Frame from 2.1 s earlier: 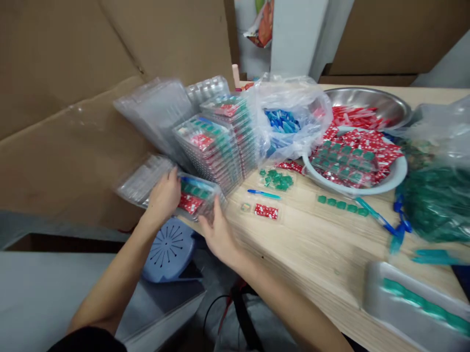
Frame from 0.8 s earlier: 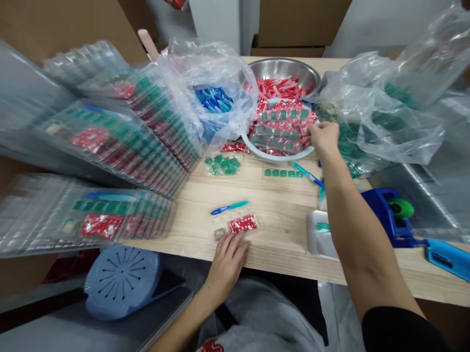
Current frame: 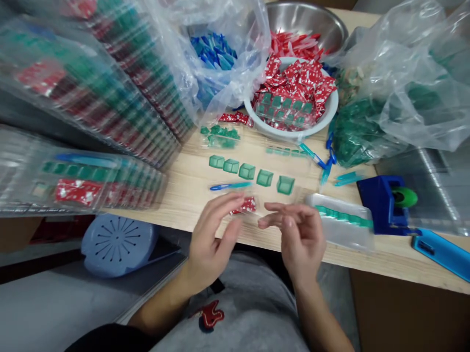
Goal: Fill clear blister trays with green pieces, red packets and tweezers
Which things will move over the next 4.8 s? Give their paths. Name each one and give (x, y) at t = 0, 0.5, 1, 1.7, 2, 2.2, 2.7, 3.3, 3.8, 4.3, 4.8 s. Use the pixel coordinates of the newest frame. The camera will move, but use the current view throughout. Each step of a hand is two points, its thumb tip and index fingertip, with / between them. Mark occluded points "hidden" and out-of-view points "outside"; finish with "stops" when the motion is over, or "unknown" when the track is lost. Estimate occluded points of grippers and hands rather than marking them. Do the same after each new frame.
blister tray with tweezers and red packet: (235, 198) (235, 198) (232, 199) (222, 192) (215, 199) (218, 195) (109, 186) (90, 173) (81, 167) (75, 169) (75, 169)
clear blister insert with five green pieces: (248, 173) (232, 182) (232, 193) (228, 191) (221, 196) (221, 194) (114, 180) (91, 164) (80, 157) stops
left hand: (239, 225)/(243, 201) (208, 201)/(215, 194) (212, 207)/(206, 205) (177, 209)/(174, 187) (142, 233)/(168, 198) (156, 243)/(175, 202) (98, 220)/(98, 207) unknown
right hand: (280, 216)/(282, 210) (266, 204)/(266, 188) (257, 201)/(257, 193) (262, 213)/(263, 208) (271, 226)/(275, 218) (272, 229)/(274, 219) (246, 219)/(242, 201) (257, 220)/(252, 211) (240, 228)/(235, 226) (249, 238)/(242, 235) (276, 239)/(263, 233)

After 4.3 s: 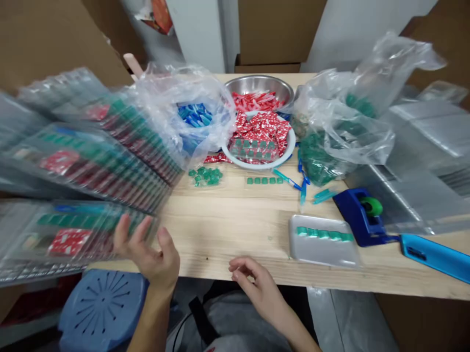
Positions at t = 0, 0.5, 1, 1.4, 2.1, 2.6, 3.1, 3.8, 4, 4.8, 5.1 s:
clear blister tray: hidden hidden outside outside (200, 229) (229, 259) (200, 282) (187, 250) stops
left hand: (167, 227)/(156, 212) (218, 201)/(223, 196) outside outside (177, 261)/(192, 258) (198, 264)/(197, 254) (181, 283)/(184, 264) outside outside outside outside
right hand: (233, 270)/(228, 269) (257, 266)/(247, 263) (252, 257)/(247, 246) (254, 261)/(251, 249) (252, 251)/(252, 226) (253, 247)/(254, 223) (232, 258)/(233, 229) (211, 226)/(211, 215) (213, 227)/(212, 217) (201, 241)/(196, 237) (213, 238)/(208, 235)

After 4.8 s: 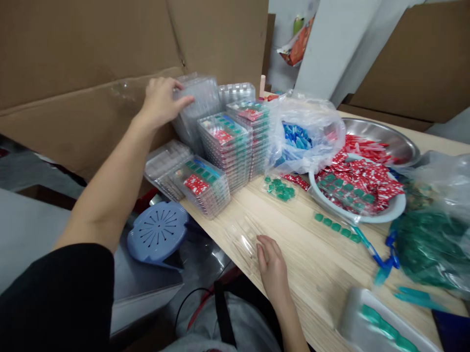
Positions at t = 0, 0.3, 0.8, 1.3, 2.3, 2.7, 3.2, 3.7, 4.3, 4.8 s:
clear blister tray: hidden hidden hidden hidden (194, 95) (180, 12) (352, 238) (340, 304) (316, 268) (313, 276)
clear blister tray: hidden hidden hidden hidden (194, 95) (180, 12) (352, 238) (340, 304) (316, 268) (313, 276)
clear blister tray: hidden hidden hidden hidden (194, 95) (180, 12) (352, 238) (340, 304) (316, 268) (313, 276)
left hand: (188, 96)/(179, 90) (197, 95)/(185, 92) (196, 90)/(188, 88) (183, 57)/(183, 73) (196, 95)/(196, 89) outside (311, 235)/(318, 242) (311, 322)/(323, 335) (293, 262)/(283, 256) (278, 247)/(274, 236)
right hand: (260, 245)/(255, 238) (272, 251)/(266, 245) (272, 256)/(264, 249) (271, 256)/(262, 249) (269, 262)/(260, 254) (270, 260)/(262, 251) (379, 324)/(345, 259) outside/(341, 275) (351, 319)/(376, 295) (350, 312)/(352, 287)

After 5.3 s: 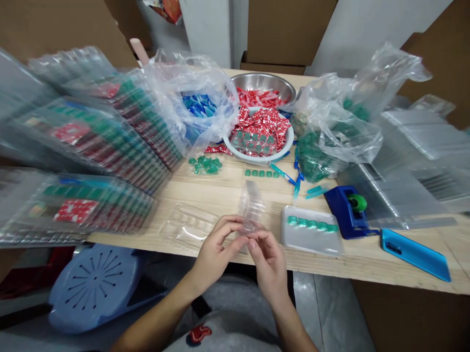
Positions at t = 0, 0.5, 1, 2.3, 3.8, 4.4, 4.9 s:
clear blister tray: (253, 207) (253, 220) (253, 229) hidden (246, 245) (246, 245) (246, 241)
clear blister tray: (253, 207) (257, 221) (342, 228) (259, 217) (175, 188) (188, 218) (186, 220)
clear blister tray: (253, 207) (256, 220) (341, 228) (258, 217) (263, 206) (252, 207) (245, 206)
left hand: (246, 237)/(249, 234) (240, 233)/(241, 236) (218, 247)/(229, 249) (258, 254)/(259, 254) (150, 219)/(157, 211) (164, 207)/(167, 208) (184, 218)/(184, 207)
right hand: (250, 240)/(244, 240) (269, 234)/(265, 242) (382, 256)/(378, 257) (267, 246)/(262, 251) (287, 199)/(286, 203) (265, 203)/(267, 190) (228, 247)/(222, 236)

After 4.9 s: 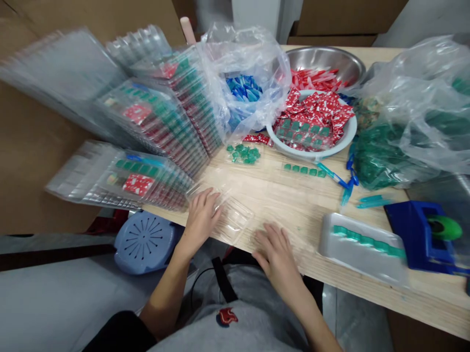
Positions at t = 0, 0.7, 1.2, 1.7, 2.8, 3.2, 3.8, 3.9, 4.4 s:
clear blister tray: (279, 242) (276, 241) (276, 241) (276, 241) (276, 241) (276, 241) (271, 238) (268, 238) (259, 284)
clear blister tray: (222, 209) (223, 216) hidden hidden (287, 188) (288, 206) (300, 189) (291, 193) (287, 199)
clear blister tray: (283, 205) (269, 196) (235, 184) (232, 182) (236, 184) stops
left hand: (220, 206)/(220, 196) (230, 221)/(223, 199) (229, 206)/(232, 199) (227, 231)/(216, 213) (277, 210)/(282, 210) (264, 214)/(281, 210) (281, 183)/(291, 174) (276, 181)/(287, 174) (298, 231)/(299, 229)
right hand: (261, 244)/(255, 232) (285, 220)/(296, 200) (265, 214)/(272, 188) (249, 184)/(247, 169) (322, 206)/(327, 191) (337, 212)/(340, 186) (285, 256)/(290, 236) (273, 264)/(270, 252) (295, 322)/(273, 309)

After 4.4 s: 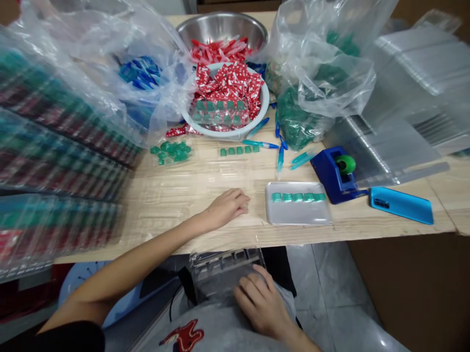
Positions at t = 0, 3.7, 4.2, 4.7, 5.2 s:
clear blister tray: (226, 272) (228, 218) stops
bunch of red patterned packets: hidden (227, 82) (222, 67) (219, 22) (305, 109)
left hand: (245, 208)/(247, 206) (235, 72)/(232, 74) (219, 46)/(215, 48) outside/(213, 23) (285, 120)/(269, 118)

